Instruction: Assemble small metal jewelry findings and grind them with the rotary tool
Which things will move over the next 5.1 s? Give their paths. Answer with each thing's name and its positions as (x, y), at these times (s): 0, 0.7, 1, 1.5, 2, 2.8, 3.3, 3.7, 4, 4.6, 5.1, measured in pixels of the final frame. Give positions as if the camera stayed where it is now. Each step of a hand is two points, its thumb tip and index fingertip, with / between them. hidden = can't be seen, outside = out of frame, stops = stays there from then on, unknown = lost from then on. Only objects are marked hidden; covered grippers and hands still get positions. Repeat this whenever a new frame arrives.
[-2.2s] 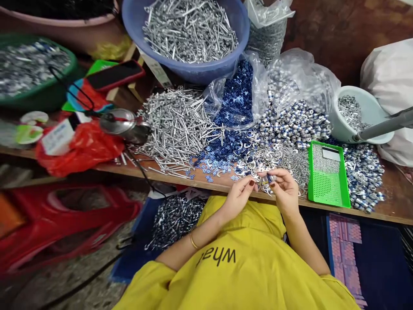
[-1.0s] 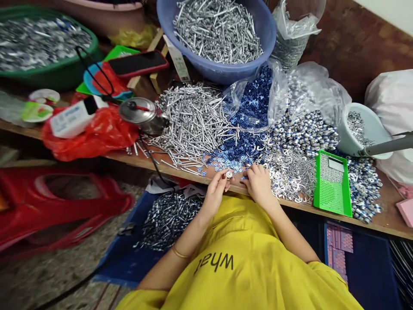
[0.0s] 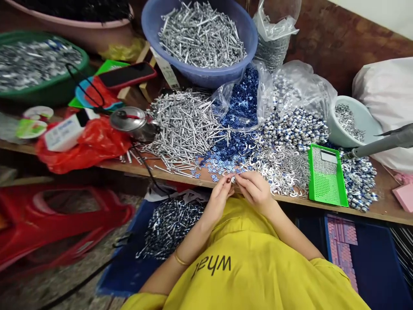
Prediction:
blue and silver beaded metal finding: (233, 180) (251, 191) (256, 181) (261, 179) (264, 182) (248, 188) (255, 180) (266, 184) (263, 193) (251, 184) (263, 181)
left hand: (231, 180)/(236, 176) (250, 189)/(253, 188) (257, 178)/(263, 180) (265, 179)/(266, 182) (263, 184)/(265, 181) (248, 189)/(252, 189) (255, 180)/(259, 183) (263, 183)/(266, 181) (263, 188)/(265, 192) (251, 180)/(254, 183) (259, 179)/(263, 179)
right hand: (241, 185)/(232, 178) (255, 194)/(253, 191) (292, 173)/(289, 172) (285, 172)/(283, 173) (281, 178)/(277, 175) (270, 179)/(267, 177) (284, 174)/(280, 174) (276, 187)/(271, 188) (274, 191)/(269, 196) (280, 166)/(279, 167) (273, 190)/(271, 188)

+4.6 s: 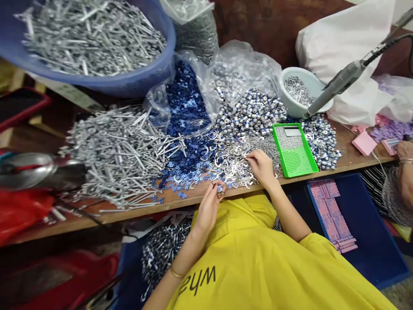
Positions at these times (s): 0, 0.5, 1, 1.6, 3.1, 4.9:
blue and silver beaded metal finding: (220, 189) (229, 182) (193, 193) (176, 199) (252, 185) (252, 183)
left hand: (218, 185)/(223, 186) (225, 182)/(231, 179) (195, 193)/(202, 190) (169, 200)/(179, 195) (251, 184)/(256, 188) (250, 181)/(259, 186)
right hand: (248, 158)/(247, 160) (239, 188)/(236, 188) (220, 187)/(216, 182) (203, 191)/(205, 186) (317, 98)/(339, 81) unknown

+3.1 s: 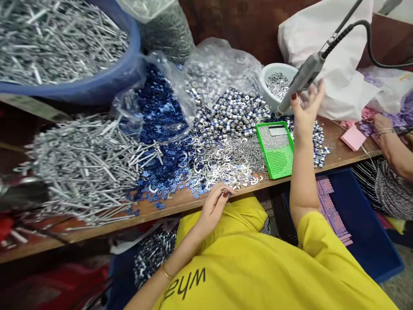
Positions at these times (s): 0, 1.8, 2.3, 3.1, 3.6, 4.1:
gray electric rotary tool: (303, 78) hidden (250, 203) (374, 146) (314, 146) (346, 177)
blue and silver beaded metal finding: (228, 193) (227, 192) (223, 195) (283, 146) (261, 164) (258, 179)
left hand: (226, 193)/(233, 196) (223, 190)/(236, 193) (219, 193)/(233, 197) (287, 153)/(285, 154) (262, 162)/(265, 170) (257, 176)/(262, 185)

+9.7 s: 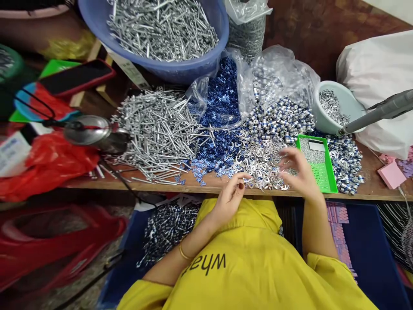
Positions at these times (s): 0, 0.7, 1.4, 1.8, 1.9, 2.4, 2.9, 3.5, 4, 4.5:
silver metal rod: (245, 181) (246, 176) (241, 191) (215, 187) (211, 187) (213, 185) (231, 187) (249, 193) (239, 185) (231, 190)
blue and silver bead: hidden (293, 141) (245, 191) (219, 187) (215, 186) (215, 185) (234, 189) (252, 195) (241, 185) (234, 190)
left hand: (244, 183)/(252, 181) (245, 174)/(249, 180) (243, 192)/(249, 190) (210, 185)/(220, 185) (206, 185)/(218, 184) (210, 182)/(219, 180) (229, 186)/(235, 185) (247, 187)/(250, 190) (243, 186)/(248, 181) (236, 192)/(240, 187)
right hand: (279, 166)/(281, 152) (292, 143)/(293, 138) (251, 195)/(245, 189) (227, 167)/(230, 165) (227, 167)/(229, 164) (228, 180)/(220, 179) (238, 191)/(237, 189) (257, 192)/(255, 189) (277, 167)/(275, 167) (247, 190)/(239, 190)

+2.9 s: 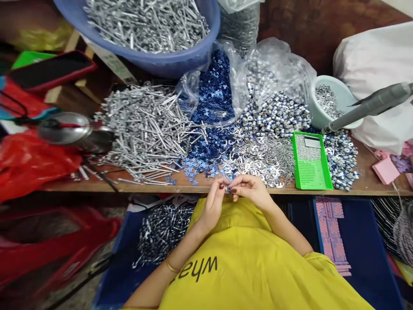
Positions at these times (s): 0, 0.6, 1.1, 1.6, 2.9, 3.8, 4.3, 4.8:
silver metal rod: (225, 187) (244, 192) (233, 184) (224, 190) (224, 199) (187, 166) (180, 164) (179, 163)
blue and silver bead: (227, 189) (246, 194) (235, 184) (228, 189) (226, 198) (188, 163) (181, 162) (181, 161)
left hand: (223, 186)/(229, 185) (241, 187)/(244, 189) (237, 186)/(242, 180) (230, 191)/(234, 186) (226, 201)/(230, 196) (189, 162)/(192, 159) (183, 160)/(187, 158) (183, 159)/(186, 157)
right hand: (231, 190)/(231, 188) (251, 191)/(250, 189) (273, 165)/(271, 166) (241, 189)/(232, 190) (234, 197)/(231, 201) (242, 180)/(239, 176) (242, 182)/(239, 178) (241, 182)/(238, 181)

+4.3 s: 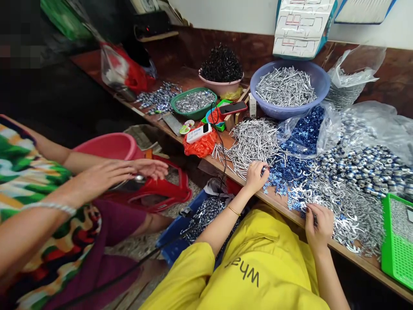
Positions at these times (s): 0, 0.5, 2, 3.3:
left hand: (267, 169)/(269, 168) (267, 168)/(268, 167) (268, 172)/(271, 173) (269, 177)/(272, 178)
right hand: (308, 211)/(307, 206) (306, 211)/(304, 208) (295, 223)/(293, 220) (296, 217)/(293, 215)

